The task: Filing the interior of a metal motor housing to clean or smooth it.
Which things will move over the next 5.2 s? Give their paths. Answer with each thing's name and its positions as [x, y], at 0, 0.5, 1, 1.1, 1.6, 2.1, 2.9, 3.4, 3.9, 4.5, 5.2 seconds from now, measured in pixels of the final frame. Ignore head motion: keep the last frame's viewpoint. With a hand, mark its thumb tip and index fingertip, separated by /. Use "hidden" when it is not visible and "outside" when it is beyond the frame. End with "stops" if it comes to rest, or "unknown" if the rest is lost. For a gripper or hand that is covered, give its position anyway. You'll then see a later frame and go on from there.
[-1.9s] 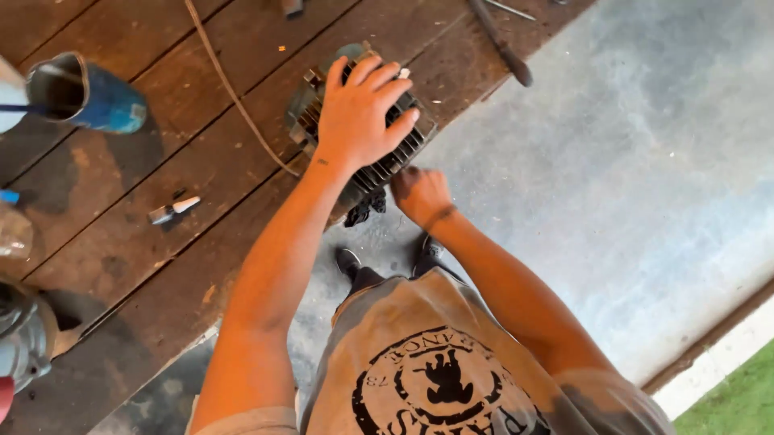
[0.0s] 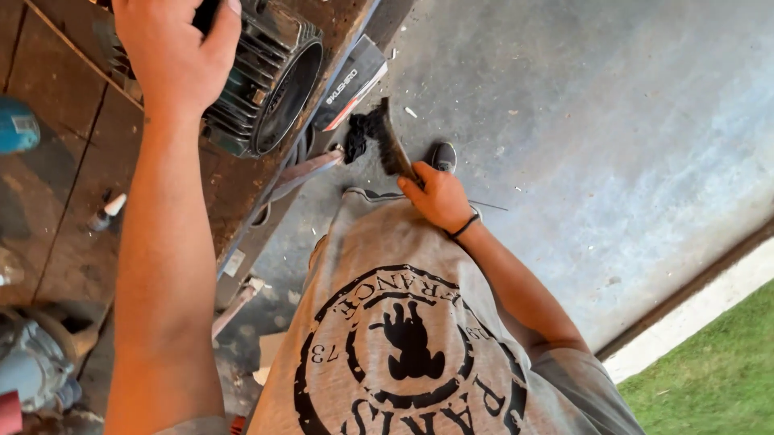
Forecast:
finned metal motor housing: [242, 75] [222, 100] [235, 98] [238, 96] [238, 101] [241, 108] [237, 104] hidden hidden [167, 158] [160, 163]
dark wire brush: [394, 147] [385, 158] [372, 170] [373, 168] [358, 175] [319, 105] [298, 115] [291, 160] [269, 177] [271, 203] [319, 68]
left hand: outside/[216, 11] [160, 63]/[175, 57] [178, 42]/[178, 65] [187, 35]/[171, 71] [179, 37]/[170, 72] [178, 60]/[165, 93] [178, 117]/[172, 144] unknown
right hand: [402, 182]/[413, 185] [408, 185]/[423, 185] [396, 195]/[412, 195] [397, 195]/[413, 195] [380, 194]/[388, 204] [334, 139]/[342, 128] [307, 153]/[307, 163] [312, 187]/[315, 204] [297, 199]/[308, 211] [312, 216]/[324, 212] [347, 98]/[351, 51]

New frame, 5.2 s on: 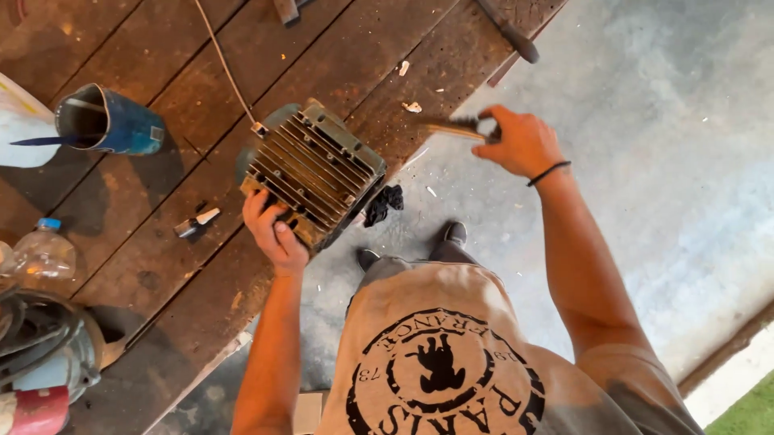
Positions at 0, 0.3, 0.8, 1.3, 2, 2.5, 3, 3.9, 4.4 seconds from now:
finned metal motor housing: [312, 172] [319, 173] [357, 217] stops
dark wire brush: [460, 126] [407, 70] [407, 70] [407, 70] hidden hidden hidden hidden hidden
long metal file with handle: [503, 27] [503, 27] [497, 56] [426, 267] [381, 290] [386, 253] [404, 240] [426, 245] [415, 239]
left hand: [278, 228]/[285, 212] [283, 223]/[290, 208] [370, 283]/[343, 269] [458, 279]/[459, 244] [393, 254]/[379, 222] [384, 258]/[372, 220] [391, 261]/[380, 222] [389, 247]/[370, 211] [400, 265]/[380, 222]
right hand: [474, 150]/[481, 119] [473, 81]/[486, 47] [537, 63]/[531, 72] [501, 283]/[490, 278] [423, 270]/[415, 243] [403, 255]/[385, 229] [409, 255]/[392, 229] [398, 245]/[380, 217] [410, 254]/[393, 230]

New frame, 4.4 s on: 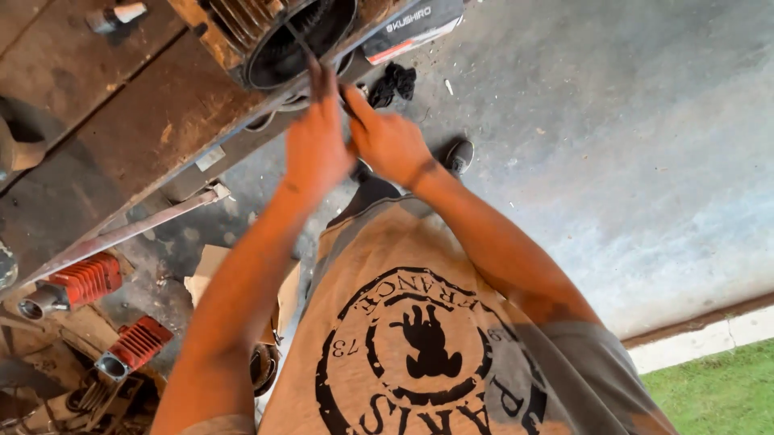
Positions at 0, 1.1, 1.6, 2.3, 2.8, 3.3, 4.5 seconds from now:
long metal file with handle: [308, 54] [323, 47] [326, 48] [330, 51] [341, 47] [325, 48] [333, 48]
left hand: [346, 130]/[326, 59] [362, 131]/[342, 68] [323, 76]/[303, 16] [344, 135]/[353, 79] [364, 137]/[366, 73] [317, 108]/[316, 30] [342, 144]/[357, 71]
right hand: [354, 114]/[341, 77] [363, 120]/[354, 84] [322, 77]/[310, 28] [376, 126]/[368, 89] [396, 136]/[384, 96] [357, 92]/[338, 54] [374, 116]/[368, 85]

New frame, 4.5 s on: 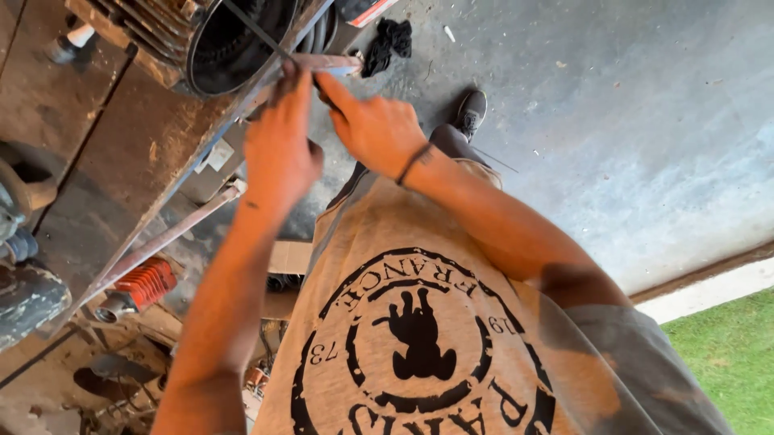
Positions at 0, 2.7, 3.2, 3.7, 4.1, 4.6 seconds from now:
finned metal motor housing: [193, 34] hidden hidden [228, 34] stops
long metal file with handle: [271, 42] [247, 36] [281, 76] [314, 80] [284, 63] [289, 53]
right hand: [333, 108]/[321, 74] [260, 72]/[248, 29] [340, 132]/[324, 91] [356, 121]/[339, 83] [321, 108]/[308, 72] [305, 75]/[288, 31]

